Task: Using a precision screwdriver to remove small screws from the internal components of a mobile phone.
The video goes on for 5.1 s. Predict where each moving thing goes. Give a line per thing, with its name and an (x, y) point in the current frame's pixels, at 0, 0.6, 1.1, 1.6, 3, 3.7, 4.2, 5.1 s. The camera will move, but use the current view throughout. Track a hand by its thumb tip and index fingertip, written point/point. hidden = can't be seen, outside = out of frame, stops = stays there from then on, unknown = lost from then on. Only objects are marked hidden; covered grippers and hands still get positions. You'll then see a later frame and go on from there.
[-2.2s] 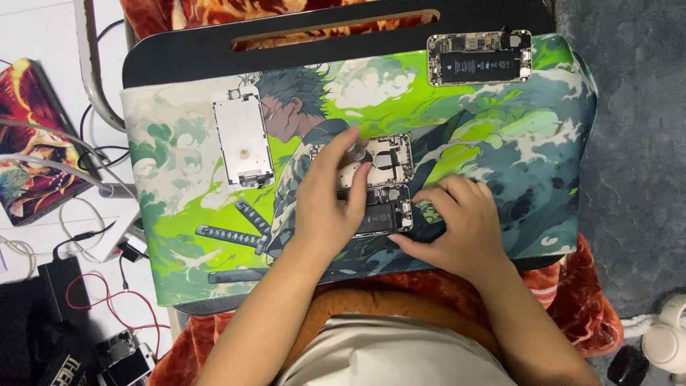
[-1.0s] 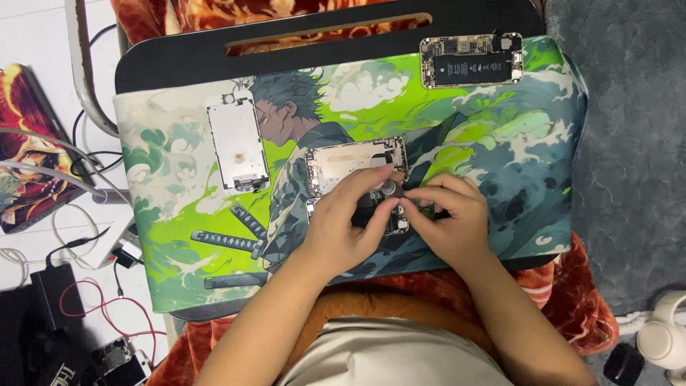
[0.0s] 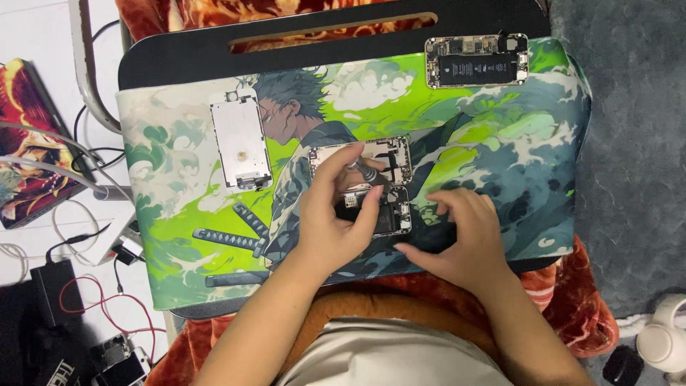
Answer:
grey precision screwdriver: (368, 173) (402, 205) (403, 204) (406, 210) hidden (319, 158) (343, 160) (320, 158)
left hand: (374, 186)/(361, 146) (408, 215)/(420, 181) (408, 213)/(421, 181) (406, 219)/(428, 194) (424, 242)/(439, 230) (327, 164)/(317, 137) (347, 166)/(345, 141) (319, 161)/(290, 133)
right hand: (403, 241)/(425, 197) (399, 232)/(416, 211) (401, 231)/(416, 210) (401, 229)/(418, 212) (403, 228)/(418, 210) (399, 232)/(415, 210) (399, 232)/(414, 210) (367, 179)/(366, 170)

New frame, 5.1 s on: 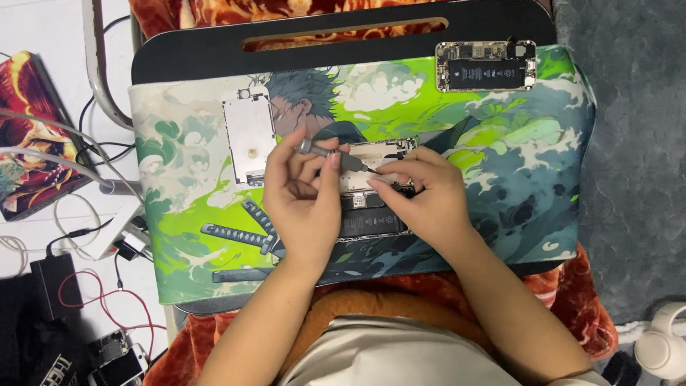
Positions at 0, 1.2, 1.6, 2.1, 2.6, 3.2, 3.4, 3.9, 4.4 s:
grey precision screwdriver: (334, 155) (330, 155) (330, 155) (344, 161) (334, 157) (323, 152) (340, 160) (415, 213) (419, 214)
left hand: (333, 158)/(306, 130) (327, 155)/(298, 129) (326, 156)/(298, 129) (344, 163)/(322, 134) (390, 183)/(392, 153) (336, 159)/(291, 121) (361, 172)/(309, 124) (421, 227)/(432, 194) (423, 226)/(435, 197)
right hand: (378, 179)/(378, 170) (383, 170)/(379, 168) (381, 174)/(381, 167) (383, 175)/(381, 174) (389, 184)/(386, 182) (418, 196)/(420, 188) (414, 233)/(428, 212) (405, 233)/(425, 212) (409, 230)/(428, 213)

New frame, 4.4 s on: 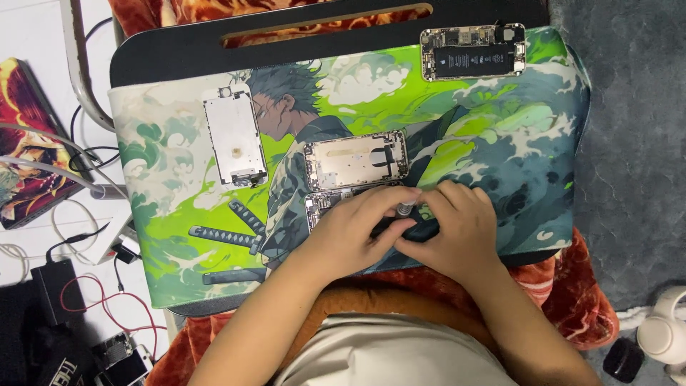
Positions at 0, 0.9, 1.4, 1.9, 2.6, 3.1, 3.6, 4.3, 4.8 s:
grey precision screwdriver: (404, 209) hidden hidden hidden (325, 146) (344, 154) (371, 172) (379, 181) (384, 188)
left hand: (410, 221)/(419, 191) (417, 239)/(411, 254) (421, 244)/(415, 259) (411, 226)/(441, 212) (330, 159)/(306, 122) (347, 167)/(323, 134) (377, 187)/(353, 146) (387, 197)/(369, 157) (388, 200)/(382, 163)
right hand: (400, 224)/(418, 206) (406, 226)/(411, 199) (403, 227)/(411, 196) (413, 209)/(411, 199) (389, 227)/(412, 205) (397, 221)/(410, 202) (403, 200)/(402, 194) (399, 202)/(404, 203) (398, 201)/(403, 203)

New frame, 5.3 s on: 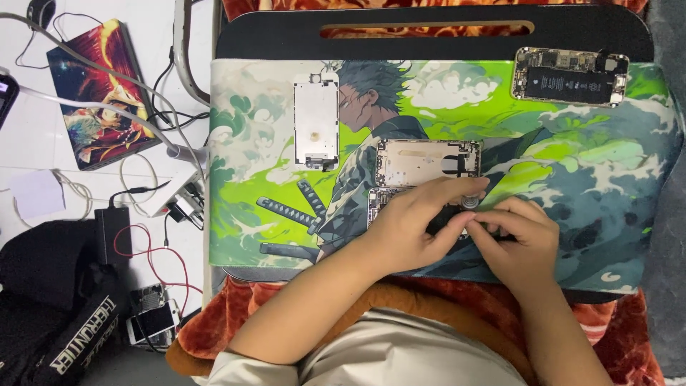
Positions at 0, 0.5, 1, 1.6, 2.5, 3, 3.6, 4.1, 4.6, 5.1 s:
grey precision screwdriver: (471, 200) (471, 206) (458, 191) (380, 146) (392, 154) (416, 163) (434, 181) (422, 165) (428, 169) (441, 179)
left hand: (473, 210)/(485, 179) (474, 215)/(491, 186) (470, 207)/(466, 167) (386, 155)/(340, 124) (407, 163)/(371, 128) (423, 175)/(406, 138) (440, 192)/(441, 162) (426, 178)/(417, 143) (431, 182)/(427, 150) (445, 190)/(454, 162)
right hand: (465, 213)/(470, 217) (467, 213)/(471, 221) (458, 220)/(468, 205) (462, 218)/(467, 205) (454, 244)/(468, 209) (449, 233)/(473, 217) stops

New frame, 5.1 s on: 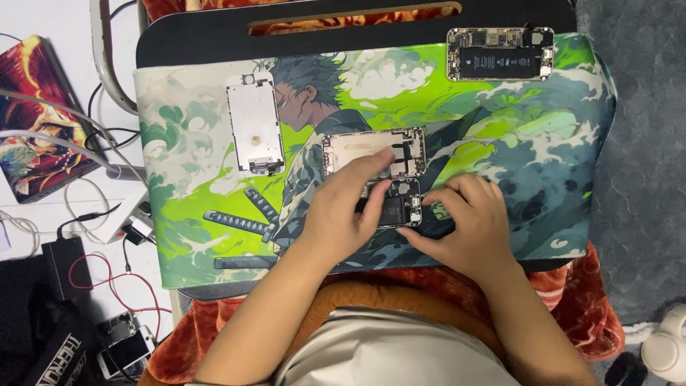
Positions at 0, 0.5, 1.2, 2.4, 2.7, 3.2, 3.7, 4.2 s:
grey precision screwdriver: (384, 172) hidden hidden hidden hidden (306, 127) (351, 138) (357, 144)
left hand: (390, 182)/(393, 153) (383, 186)/(410, 190) (409, 190)/(407, 195) (397, 187)/(403, 201) (397, 195)/(418, 196) (317, 142)/(277, 97) (360, 151)/(352, 110) (360, 156)/(345, 119)
right hand: (405, 226)/(425, 205) (399, 226)/(428, 206) (398, 226)/(427, 207) (399, 227)/(425, 205) (399, 225)/(426, 207) (404, 225)/(423, 205) (409, 214)/(424, 202) (399, 179)/(404, 167)

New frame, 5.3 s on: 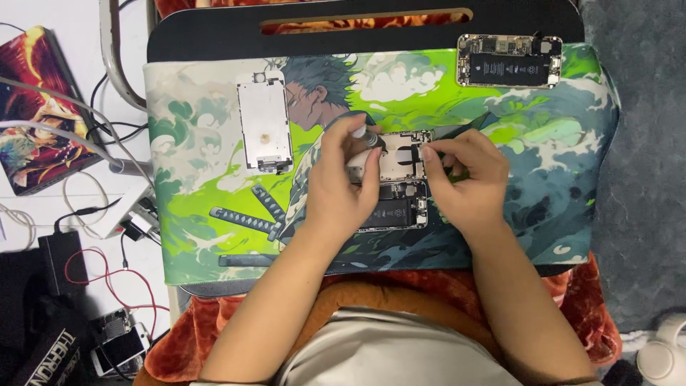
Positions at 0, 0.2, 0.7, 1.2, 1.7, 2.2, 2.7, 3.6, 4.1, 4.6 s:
grey precision screwdriver: (369, 138) (369, 139) (380, 150) (381, 152) (381, 153) (382, 154) (380, 154) (356, 163) (366, 169) (369, 170)
left hand: (373, 152)/(361, 119) (374, 152)/(361, 117) (384, 164)/(370, 132) (384, 167)/(373, 136) (383, 166)/(372, 135) (386, 166)/(373, 135) (385, 165)/(370, 135) (364, 172)/(344, 141) (372, 180)/(371, 150) (373, 179)/(375, 152)
right hand: (428, 149)/(425, 144) (423, 150)/(419, 146) (406, 161)/(403, 161) (407, 162)/(405, 164) (405, 162)/(405, 164) (404, 164)/(403, 166) (403, 164)/(402, 163) (412, 233)/(431, 194) (412, 228)/(431, 201) (412, 227)/(430, 202)

